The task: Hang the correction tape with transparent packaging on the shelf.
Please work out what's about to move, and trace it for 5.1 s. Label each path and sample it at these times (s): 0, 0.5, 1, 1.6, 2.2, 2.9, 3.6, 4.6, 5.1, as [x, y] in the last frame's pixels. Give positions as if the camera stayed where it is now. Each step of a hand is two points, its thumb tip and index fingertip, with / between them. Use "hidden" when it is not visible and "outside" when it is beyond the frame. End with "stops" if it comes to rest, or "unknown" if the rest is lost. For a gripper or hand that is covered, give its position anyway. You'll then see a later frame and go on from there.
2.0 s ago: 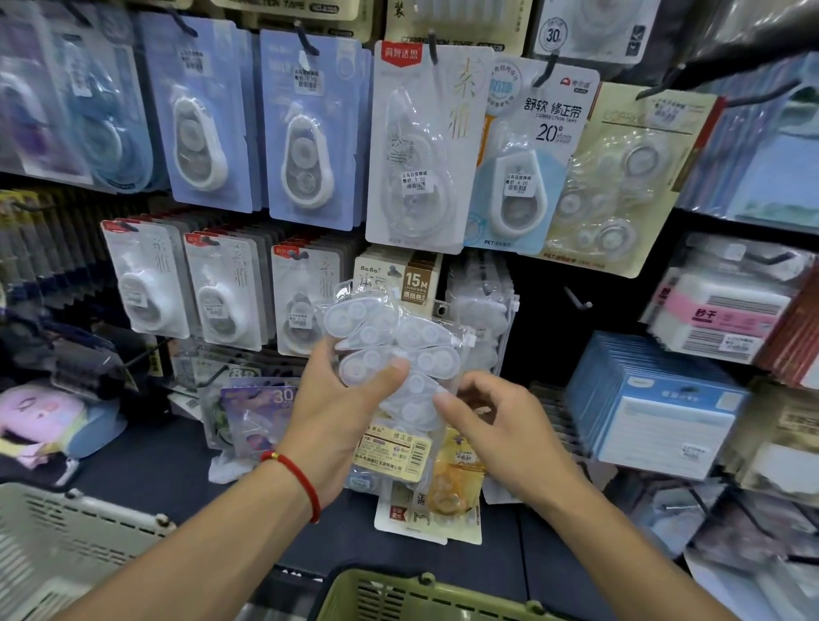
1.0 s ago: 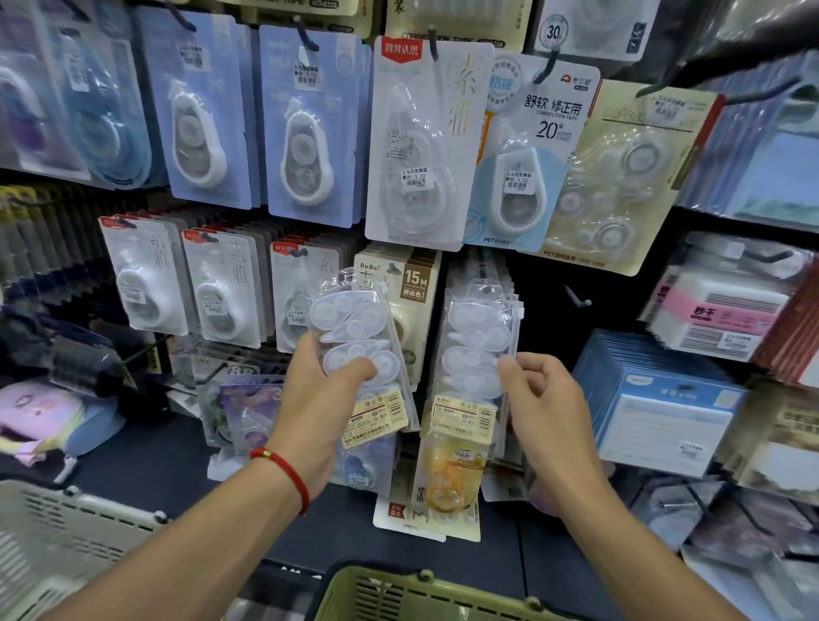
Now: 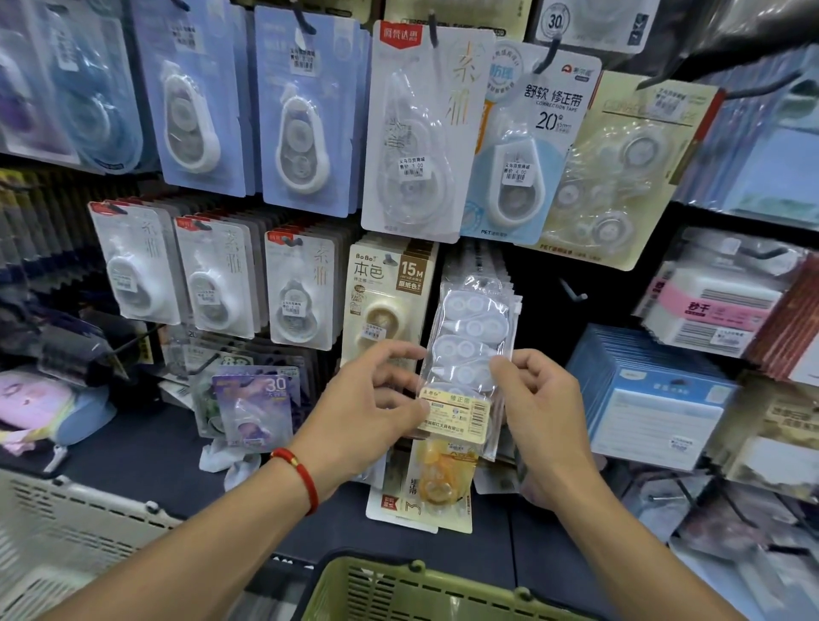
clear correction tape pack: [467, 359] [460, 337] stops
clear correction tape pack: hidden hidden hidden hidden hidden outside outside outside [244, 619]
left hand: [423, 406]/[429, 355] [379, 386]/[395, 325] [372, 420]/[394, 351] outside outside outside outside outside outside/[260, 604]
right hand: [493, 353]/[488, 375] [457, 387]/[454, 341] [464, 409]/[452, 375] outside outside outside outside outside outside

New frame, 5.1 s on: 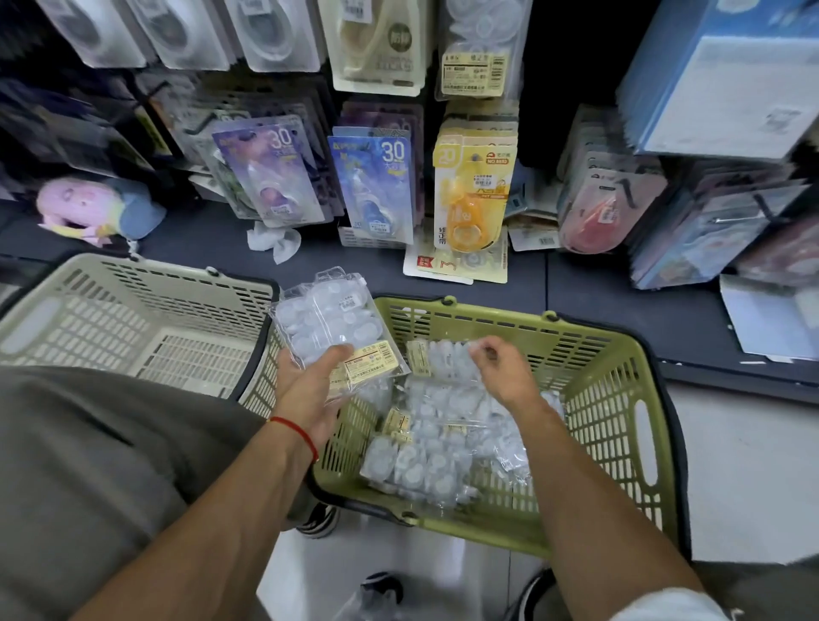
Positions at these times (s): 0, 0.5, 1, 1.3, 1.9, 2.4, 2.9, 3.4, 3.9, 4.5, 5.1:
clear correction tape pack: [445, 361] [529, 340] [515, 208] [505, 105] outside outside outside hidden hidden hidden hidden
clear correction tape pack: [348, 333] [436, 321] [444, 159] [448, 56] outside outside outside outside outside hidden hidden
clear correction tape pack: [322, 333] [402, 310] [412, 140] [418, 48] outside outside outside outside outside [457, 0] outside
clear correction tape pack: [298, 330] [374, 299] [387, 123] outside outside outside outside outside outside outside outside
left hand: [360, 348]/[315, 328] [421, 348]/[411, 315] [463, 218]/[436, 150] [479, 131]/[451, 57] outside outside outside outside outside outside [463, 1]/outside
right hand: [471, 346]/[470, 351] [506, 251]/[533, 286] [509, 73]/[530, 103] outside outside outside outside outside [470, 52]/outside [475, 8]/[473, 29] outside

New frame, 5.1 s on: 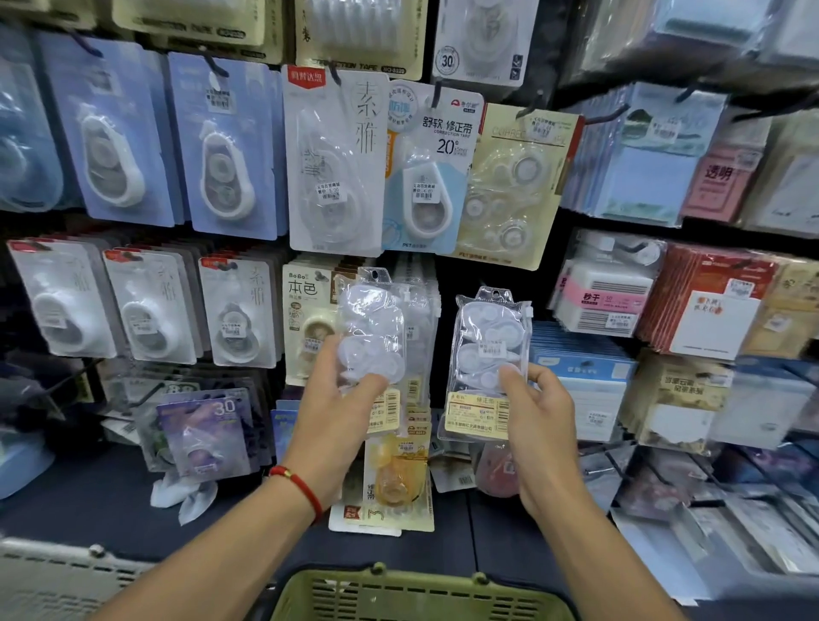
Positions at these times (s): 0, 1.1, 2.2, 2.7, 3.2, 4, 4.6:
clear correction tape pack: [486, 365] [468, 293] hidden hidden hidden hidden hidden
clear correction tape pack: [372, 348] [486, 365] [470, 317] stops
left hand: [390, 370]/[382, 335] [441, 440]/[445, 382] [350, 619]/[369, 589] outside outside outside outside
right hand: [506, 362]/[497, 367] [506, 361]/[497, 375] outside outside outside outside outside

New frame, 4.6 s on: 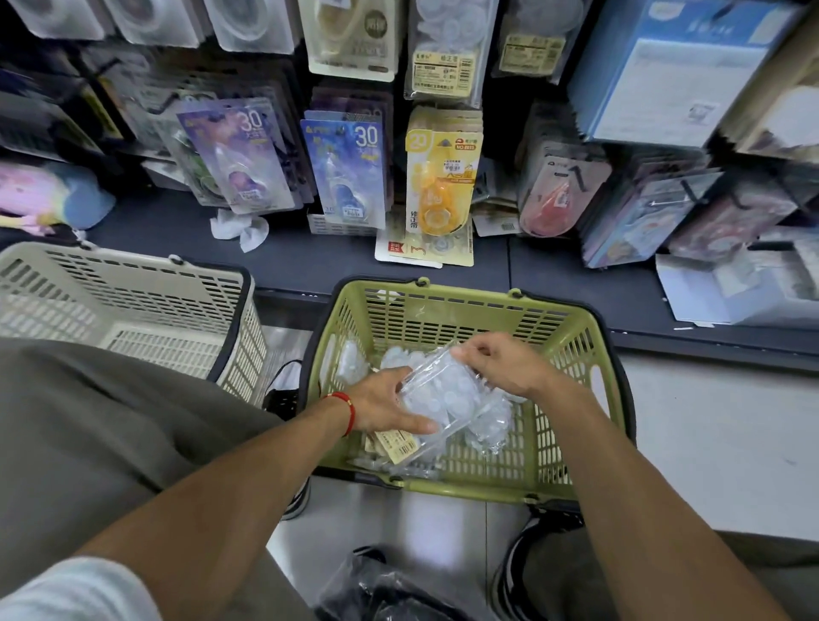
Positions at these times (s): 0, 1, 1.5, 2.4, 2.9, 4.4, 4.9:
clear correction tape pack: hidden [379, 332] [509, 266] [547, 16] [575, 14] hidden hidden
clear correction tape pack: [433, 403] [375, 332] [494, 271] [479, 39] [443, 43] [586, 3] outside
clear correction tape pack: [429, 406] [374, 331] [503, 261] outside outside outside outside
clear correction tape pack: [416, 407] [366, 329] [482, 273] [448, 11] [408, 4] [403, 14] [420, 27]
left hand: [437, 425]/[418, 375] [377, 333]/[371, 321] [524, 266]/[493, 250] outside/[481, 42] outside outside outside
right hand: [454, 347]/[467, 367] [464, 363]/[461, 362] [495, 173]/[508, 156] outside outside outside outside/[558, 0]

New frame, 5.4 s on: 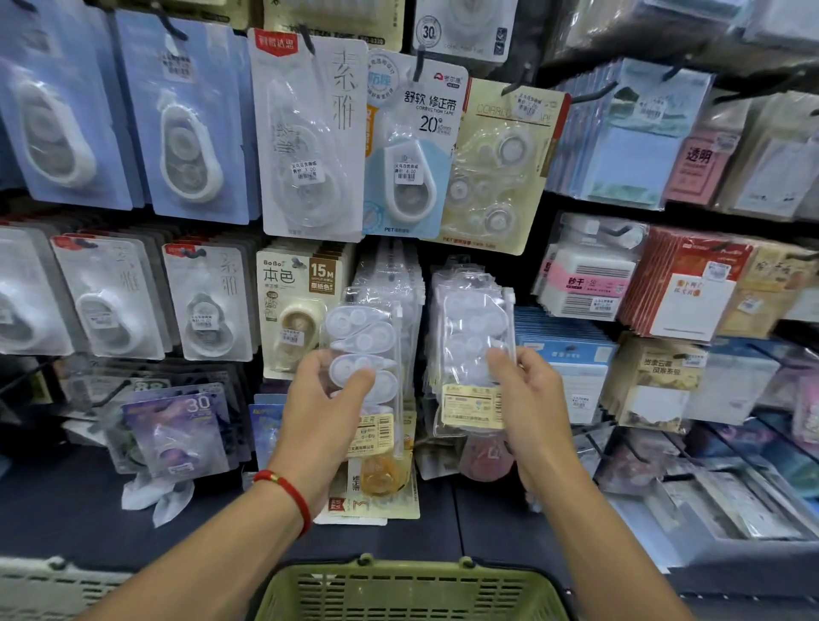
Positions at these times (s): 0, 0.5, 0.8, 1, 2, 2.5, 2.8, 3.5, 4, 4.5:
clear correction tape pack: [475, 356] [469, 323] [469, 323] hidden hidden hidden hidden hidden hidden hidden
clear correction tape pack: [363, 374] [374, 373] [425, 376] [477, 356] [460, 322] [455, 287] [447, 296] stops
left hand: [367, 359]/[355, 350] [369, 378]/[368, 355] [410, 396]/[404, 354] [419, 421]/[419, 362] [384, 407]/[401, 344] [357, 424]/[389, 361] [347, 453]/[381, 408] outside outside outside
right hand: [488, 342]/[491, 376] [487, 356]/[496, 340] [442, 365]/[438, 384] [496, 339]/[490, 373] [440, 385]/[438, 345] [442, 346]/[436, 301] [449, 434]/[435, 426] outside outside outside

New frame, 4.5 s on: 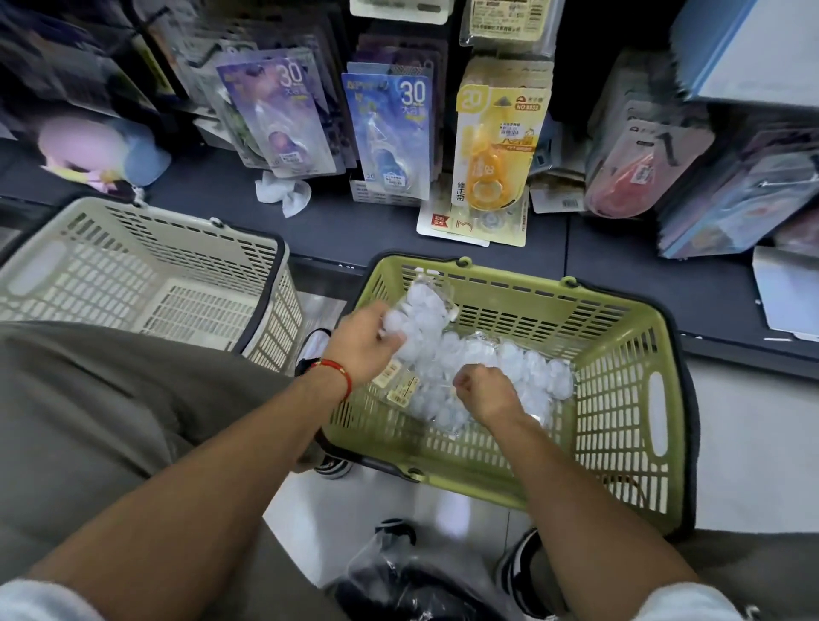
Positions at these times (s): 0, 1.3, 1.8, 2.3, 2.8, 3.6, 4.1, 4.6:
clear correction tape pack: hidden [448, 366] [472, 342] [479, 248] [644, 13] outside outside hidden
clear correction tape pack: [416, 346] [396, 351] [382, 316] [437, 249] outside outside outside outside
bunch of clear correction tape packs: [403, 335] [386, 347] [366, 309] [410, 239] outside outside outside outside
left hand: [398, 333]/[392, 326] [398, 366]/[384, 333] [386, 322]/[364, 301] [486, 241]/[430, 239] [540, 19]/outside outside outside outside
right hand: [464, 386]/[459, 384] [467, 381]/[461, 336] [495, 349]/[493, 353] [494, 278]/[502, 264] outside outside outside outside

